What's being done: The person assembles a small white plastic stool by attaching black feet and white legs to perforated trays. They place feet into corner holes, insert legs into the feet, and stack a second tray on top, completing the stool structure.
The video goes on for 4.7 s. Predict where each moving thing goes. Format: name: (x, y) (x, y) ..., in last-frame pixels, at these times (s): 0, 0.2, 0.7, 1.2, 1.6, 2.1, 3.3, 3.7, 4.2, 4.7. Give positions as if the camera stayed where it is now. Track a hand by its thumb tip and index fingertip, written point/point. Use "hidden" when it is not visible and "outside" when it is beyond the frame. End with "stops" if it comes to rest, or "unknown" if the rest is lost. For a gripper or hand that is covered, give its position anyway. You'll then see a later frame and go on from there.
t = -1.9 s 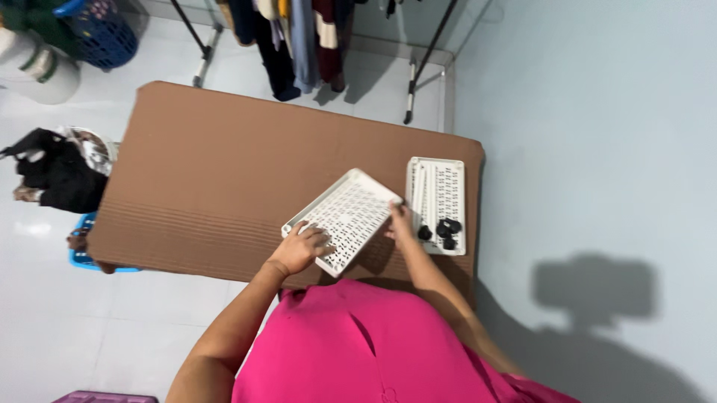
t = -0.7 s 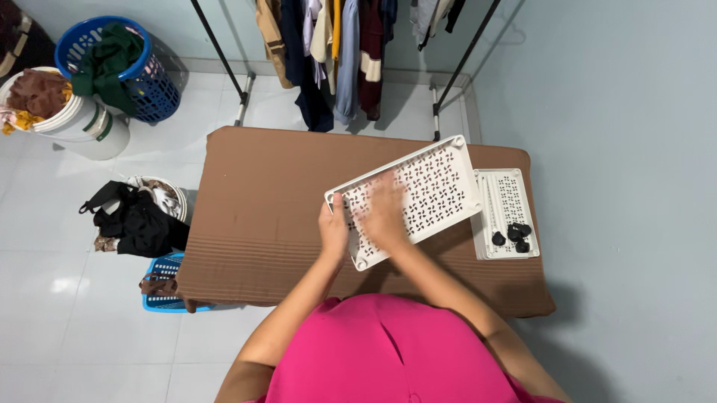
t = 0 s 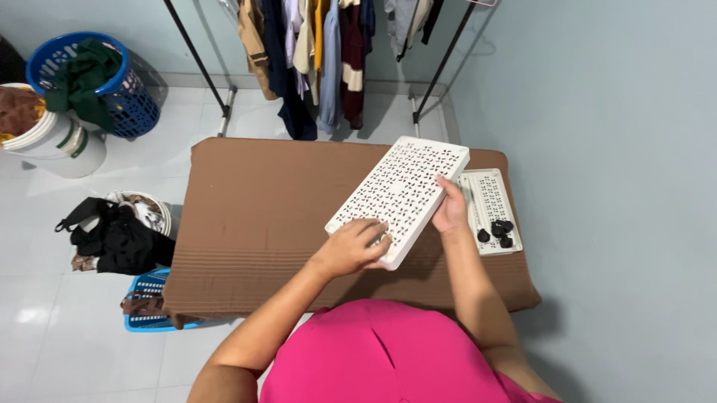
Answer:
white perforated tray: (398, 200) (420, 186) (408, 190) (393, 224) (392, 254) (391, 238) stops
black caster foot: (483, 235) (483, 235) (483, 235) (483, 235) (483, 235) (483, 235) (483, 238) (488, 236) (439, 216) (436, 212)
left hand: (380, 264)/(388, 238) (365, 248)/(365, 220) (365, 227)/(368, 215) (352, 229)/(350, 227) (362, 255)/(355, 252) (392, 236)/(385, 218) (382, 247)/(374, 231) (392, 276)/(383, 260) (404, 263)/(402, 243) (410, 265)/(405, 240)
right hand: (446, 176)/(429, 162) (452, 195)/(447, 174) (462, 204)/(458, 188) (446, 227)/(448, 228) (436, 249)/(437, 251) (415, 226)/(420, 211) (474, 237)/(487, 225) (480, 233)/(488, 224) (434, 214)/(436, 209) (432, 217)/(431, 214)

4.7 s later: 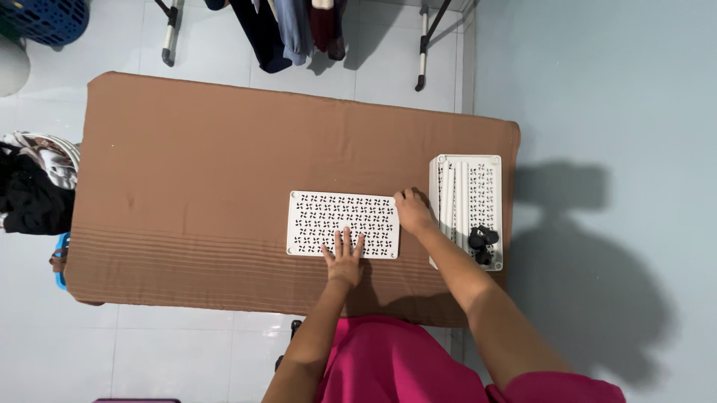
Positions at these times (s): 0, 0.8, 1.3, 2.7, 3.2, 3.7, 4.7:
black caster foot: (476, 241) (476, 241) (478, 242) (470, 246) (413, 257) (376, 256) (342, 252)
left hand: (362, 265)/(360, 233) (362, 273)/(359, 238) (355, 273)/(349, 249) (364, 275)/(362, 260) (389, 270)/(389, 248) (353, 262)/(366, 259) (309, 262)/(324, 256)
right hand: (397, 205)/(398, 200) (392, 212)/(391, 202) (474, 255)/(473, 248) (469, 256)/(473, 242) (425, 275)/(420, 256) (392, 325)/(408, 290) (393, 326)/(388, 306)

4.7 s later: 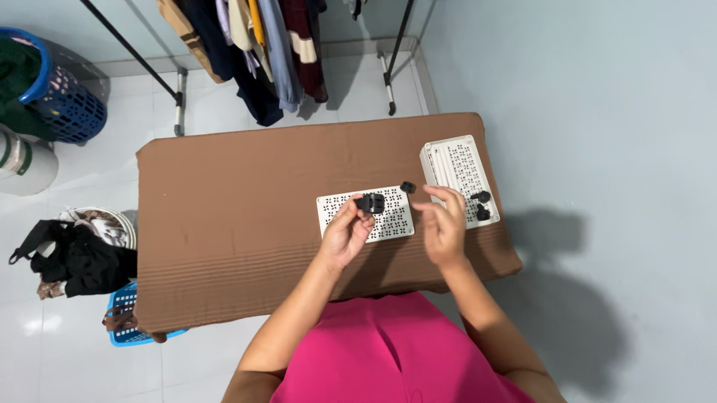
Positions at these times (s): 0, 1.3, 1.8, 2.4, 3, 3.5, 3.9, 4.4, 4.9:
black caster foot: (371, 204) (421, 228) (412, 229) (411, 232) (410, 224) (424, 232) stops
black caster foot: (482, 196) (482, 196) (482, 196) (482, 196) (482, 196) (482, 196) (480, 202) (480, 195) (441, 193)
left hand: (350, 202)/(360, 197) (374, 240)/(371, 243) (358, 253)/(355, 256) (361, 252)/(351, 232) (355, 257)/(347, 232) (355, 256)/(346, 235) (381, 254)/(370, 238) (439, 233)/(428, 222) (446, 197)/(432, 201)
right hand: (425, 213)/(418, 210) (414, 226)/(412, 220) (406, 229)/(406, 219) (403, 237)/(412, 230) (399, 229)/(409, 228) (429, 211)/(436, 202) (486, 205)/(483, 194) (483, 199)/(484, 188) (453, 205)/(456, 181)

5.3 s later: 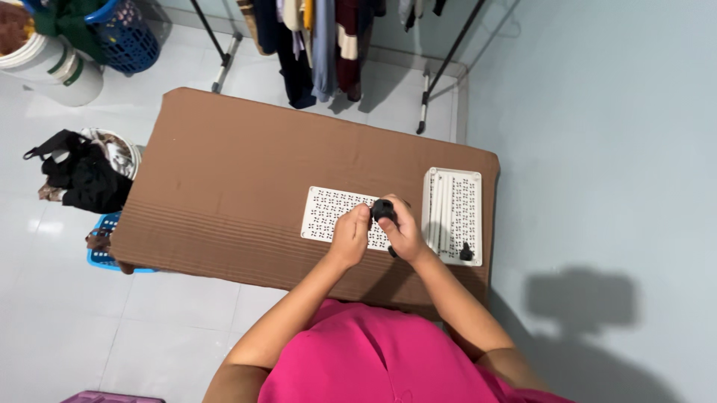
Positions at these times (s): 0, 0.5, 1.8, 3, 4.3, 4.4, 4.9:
black caster foot: (382, 210) (353, 215) (304, 210) (323, 218) (293, 207) stops
left hand: (365, 208)/(367, 224) (333, 202)/(338, 226) (295, 184)/(298, 213) (293, 205)/(296, 207) (285, 195)/(282, 217) (287, 197)/(280, 217) (284, 198)/(290, 207)
right hand: (379, 221)/(376, 209) (343, 230)/(349, 208) (297, 224)/(298, 194) (319, 217)/(321, 221) (293, 214)/(281, 194) (296, 215)/(280, 196) (290, 215)/(291, 204)

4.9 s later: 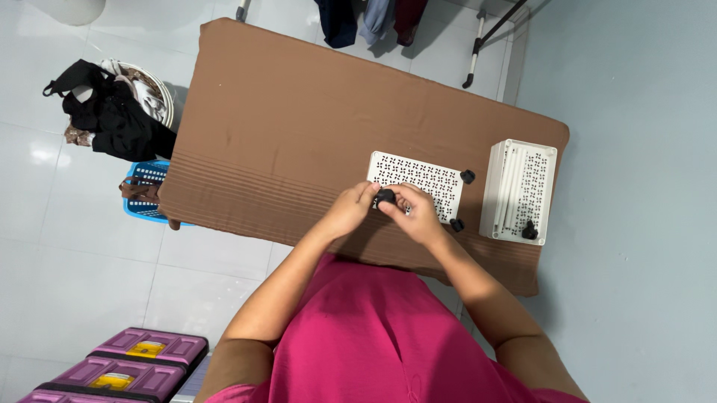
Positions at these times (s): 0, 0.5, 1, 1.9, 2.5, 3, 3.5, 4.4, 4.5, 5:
black caster foot: (385, 198) (384, 186) (360, 206) (359, 207) (356, 212) (353, 208) (360, 201) (362, 199) (362, 197) (360, 206)
left hand: (374, 184)/(375, 192) (392, 198)/(383, 178) (355, 201)/(362, 204) (359, 205)/(361, 203) (361, 209)/(357, 209) (362, 211)/(356, 209) (365, 217)/(364, 206) (360, 208)/(365, 199) (359, 207)/(363, 197) (377, 208)/(380, 194)
right hand: (382, 206)/(383, 192) (399, 187)/(388, 185) (391, 208)/(382, 210) (372, 213)/(375, 208) (361, 215)/(367, 213) (364, 215)/(367, 213) (382, 212)/(382, 199) (390, 215)/(397, 195) (391, 216)/(396, 195) (447, 205)/(447, 201)

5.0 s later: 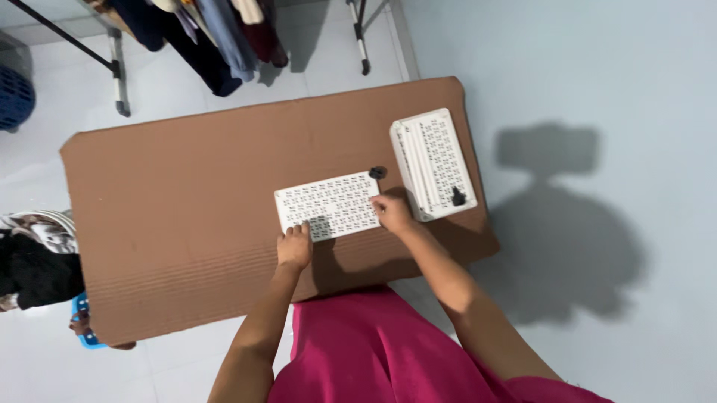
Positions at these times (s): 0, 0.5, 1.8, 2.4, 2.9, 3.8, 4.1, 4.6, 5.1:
black caster foot: (458, 197) (470, 207) (354, 237) (299, 235) (258, 225) (269, 205) (273, 196) stops
left hand: (307, 238)/(304, 222) (348, 233)/(347, 222) (358, 245)/(340, 225) (290, 249)/(301, 219) (240, 229)/(258, 225) (261, 194)/(266, 200) (269, 184)/(274, 188) (279, 190)/(272, 193) (278, 191)/(269, 190)
right hand: (373, 204)/(372, 201) (462, 208)/(462, 197) (374, 265)/(372, 248) (315, 241)/(318, 225) (274, 246)/(261, 226) (329, 230)/(326, 218) (338, 234)/(335, 216) stops

